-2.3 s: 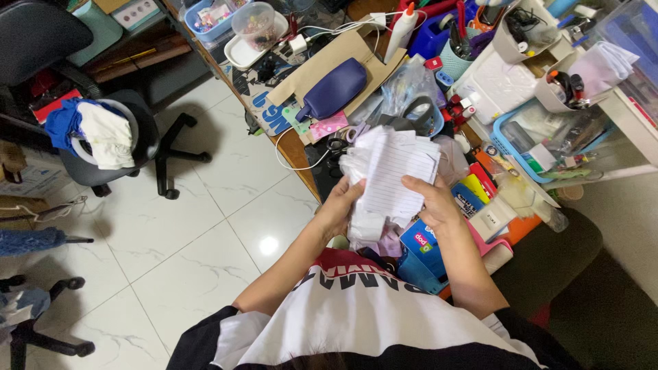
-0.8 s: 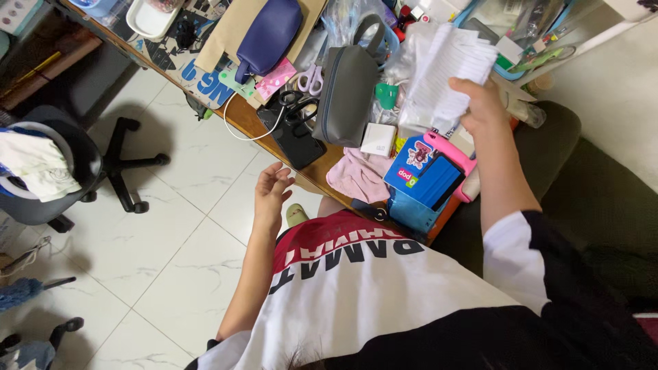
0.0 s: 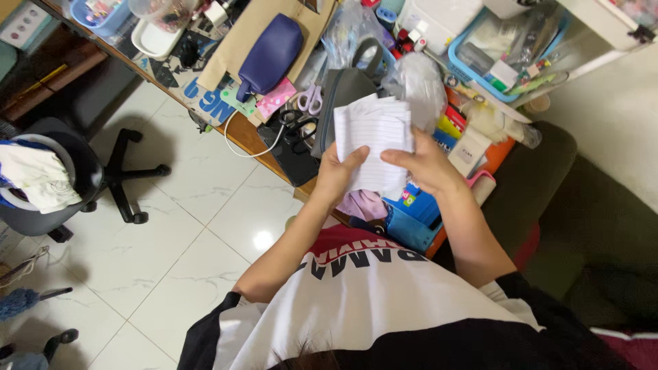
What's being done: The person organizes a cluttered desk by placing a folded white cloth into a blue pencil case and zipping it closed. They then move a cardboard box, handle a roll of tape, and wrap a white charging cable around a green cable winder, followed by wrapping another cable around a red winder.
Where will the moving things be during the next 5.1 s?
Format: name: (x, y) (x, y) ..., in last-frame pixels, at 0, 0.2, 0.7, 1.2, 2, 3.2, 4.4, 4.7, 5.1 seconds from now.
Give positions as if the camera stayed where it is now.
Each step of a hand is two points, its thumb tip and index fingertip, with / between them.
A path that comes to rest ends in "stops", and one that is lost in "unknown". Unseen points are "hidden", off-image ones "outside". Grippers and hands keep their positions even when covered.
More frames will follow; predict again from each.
stack of white paper slips: (374, 144) (367, 140) (358, 126) (379, 125) (348, 146) (361, 199) (389, 99) (319, 173) (340, 153)
navy blue pencil case: (270, 54) (270, 54) (270, 54) (285, 45) (300, 53) (331, 140) (330, 167) (323, 139) (308, 139)
left hand: (365, 150)/(365, 141) (363, 155)/(357, 136) (362, 142)/(344, 113) (279, 73)/(253, 52) (290, 79)/(314, 85) (321, 147)/(304, 119) (357, 169)/(316, 143) (356, 171)/(350, 153) (333, 156)/(300, 139)
right hand: (385, 154)/(382, 131) (380, 148)/(388, 127) (358, 154)/(364, 111) (386, 133)/(380, 117) (373, 164)/(361, 131) (385, 201)/(368, 189) (386, 123)/(403, 102) (344, 193)/(349, 173) (348, 180)/(361, 146)

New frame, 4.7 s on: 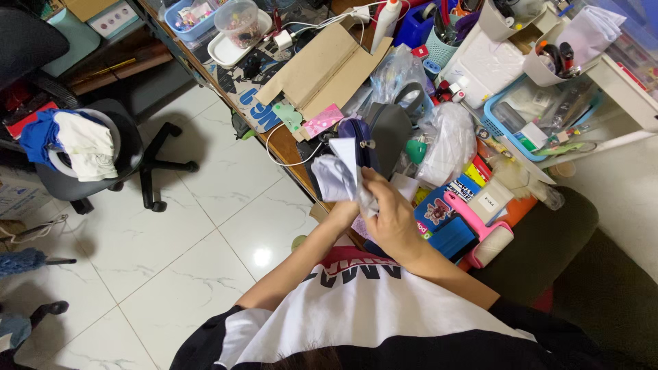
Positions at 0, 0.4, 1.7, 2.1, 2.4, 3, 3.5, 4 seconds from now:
stack of white paper slips: (342, 177) (364, 165) (373, 147) (373, 147) (370, 148) (372, 150) (389, 142) (406, 126)
navy blue pencil case: (356, 144) (344, 138) (364, 171) (363, 175) (362, 174) (359, 169) (371, 170) (377, 169)
left hand: (373, 187)/(370, 170) (356, 168)/(327, 147) (354, 160)/(333, 136) (347, 156)/(341, 142) (344, 155)/(333, 142) (336, 134)/(330, 134) (357, 169)/(357, 156) (352, 169)/(363, 138)
right hand: (362, 200)/(370, 182) (366, 191)/(385, 162) (392, 185)/(376, 159) (393, 185)/(376, 160) (391, 185)/(374, 162) (390, 187)/(373, 163) (400, 179)/(389, 150) (411, 149)/(414, 126)

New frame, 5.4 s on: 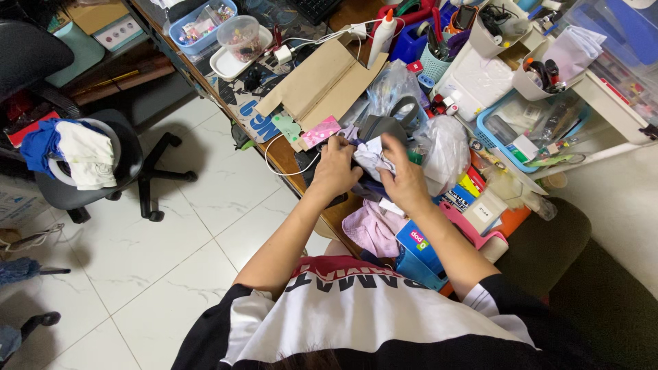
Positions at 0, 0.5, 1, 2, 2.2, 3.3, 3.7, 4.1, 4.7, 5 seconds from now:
navy blue pencil case: (368, 181) (371, 169) (371, 166) (359, 173) (363, 173) (360, 165) (347, 165) (367, 190) (370, 189) (364, 188)
left hand: (358, 171)/(353, 151) (359, 170)/(362, 152) (364, 167)/(346, 147) (358, 166)/(359, 147) (374, 176)/(354, 143) (361, 155)/(360, 150) (350, 156)/(350, 149) (372, 204)/(361, 151) (377, 191)/(366, 154) (367, 181)/(366, 167)
right hand: (378, 168)/(381, 142) (380, 170)/(365, 156) (386, 161)/(369, 136) (382, 169)/(367, 151) (388, 164)/(378, 153) (382, 184)/(376, 172) (369, 219)/(369, 207) (388, 144)/(373, 132) (396, 139)/(404, 141) (386, 164)/(396, 160)

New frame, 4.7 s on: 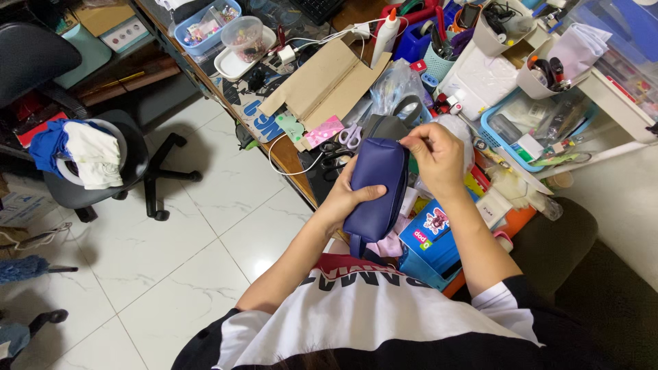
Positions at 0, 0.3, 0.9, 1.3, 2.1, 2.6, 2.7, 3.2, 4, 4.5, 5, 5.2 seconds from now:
navy blue pencil case: (376, 189) (370, 188) (340, 164) (332, 164) (418, 176) (412, 167) (411, 165) (409, 136) outside outside outside outside
gray zippered pouch: (382, 129) (382, 129) (382, 129) (382, 129) (389, 158) (387, 139) (388, 136) (335, 105) outside outside outside outside
left hand: (383, 191)/(372, 155) (373, 181)/(372, 168) (322, 143)/(348, 145) (308, 147)/(334, 144) (388, 170)/(358, 147) (394, 166)/(367, 144) (390, 158)/(367, 140) (343, 125)/(338, 124) outside outside outside outside
right hand: (402, 139)/(410, 141) (392, 165)/(402, 160) (371, 211)/(380, 203) (367, 212)/(372, 207) (404, 183)/(432, 169) (402, 176)/(418, 164) (401, 177)/(414, 165) (406, 155)/(416, 141) (270, 14)/outside (269, 8)/outside outside outside

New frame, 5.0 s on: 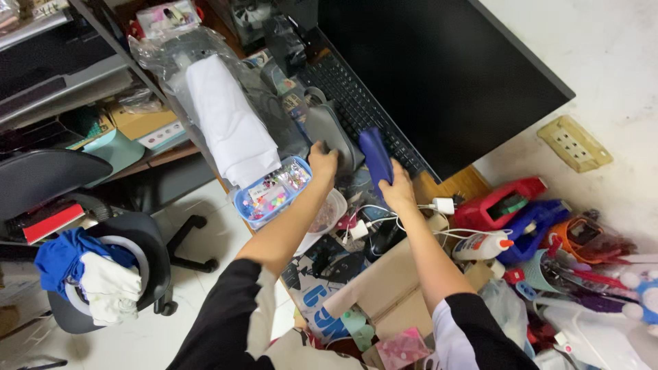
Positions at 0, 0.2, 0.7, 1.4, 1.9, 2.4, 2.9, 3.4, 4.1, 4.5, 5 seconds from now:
navy blue pencil case: (376, 159) (369, 145) (309, 142) (313, 155) (313, 155) (313, 155) (313, 155) (313, 155) hidden hidden hidden
flattened cardboard box: (389, 288) (389, 288) (389, 288) (389, 288) (405, 285) (425, 311) outside outside (316, 178) (351, 235) (351, 235)
pink polka-dot packet: (402, 348) (402, 348) (402, 348) (402, 348) (402, 348) (408, 327) (438, 307) (418, 322) (416, 313) (420, 314) (424, 315)
left hand: (335, 149)/(320, 140) (326, 185)/(322, 176) (337, 254)/(340, 239) (359, 286)/(358, 262) (362, 303)/(354, 281) (376, 306)/(375, 280) (348, 341)/(343, 316) (249, 333)/(255, 306) (301, 158)/(287, 148) (301, 201)/(283, 184) (355, 347)/(354, 312)
right hand: (381, 180)/(392, 154) (370, 174)/(385, 152) (315, 177)/(331, 150) (467, 305)/(467, 297) (434, 311)/(449, 290) (411, 328)/(432, 311) (450, 307)/(458, 300) (423, 328)/(439, 306) (408, 328)/(414, 309) (404, 299)/(397, 284) (393, 295)/(397, 283)

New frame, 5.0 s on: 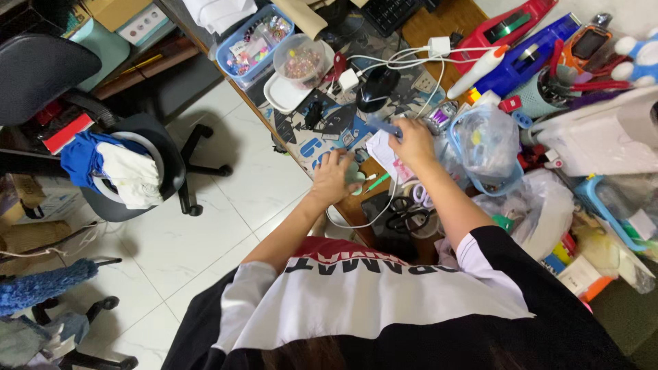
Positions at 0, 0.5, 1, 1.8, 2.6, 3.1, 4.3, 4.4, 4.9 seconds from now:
mint green cable winder: (354, 177) (348, 166) (323, 153) (359, 174) (359, 174) (359, 174) hidden hidden hidden
small blue ruler: (383, 125) (338, 123) stops
black-handled scissors: (407, 213) (407, 213) (407, 213) (417, 213) (513, 181) (652, 43) (561, 27) (556, 34) (554, 68)
left hand: (356, 187)/(352, 157) (352, 175)/(344, 163) (330, 154)/(323, 149) (421, 241)/(410, 200) (434, 195)/(435, 177) (417, 183)/(417, 168) (563, 54)/(559, 54) (554, 65)/(546, 67) (526, 74)/(534, 65)
right hand: (388, 136)/(391, 124) (360, 152)/(364, 135) (416, 208)/(417, 189) (438, 222)/(441, 211) (513, 196)/(529, 184) (644, 54)/outside (491, 144)/(521, 122) (499, 139)/(532, 117) (512, 125)/(554, 98)

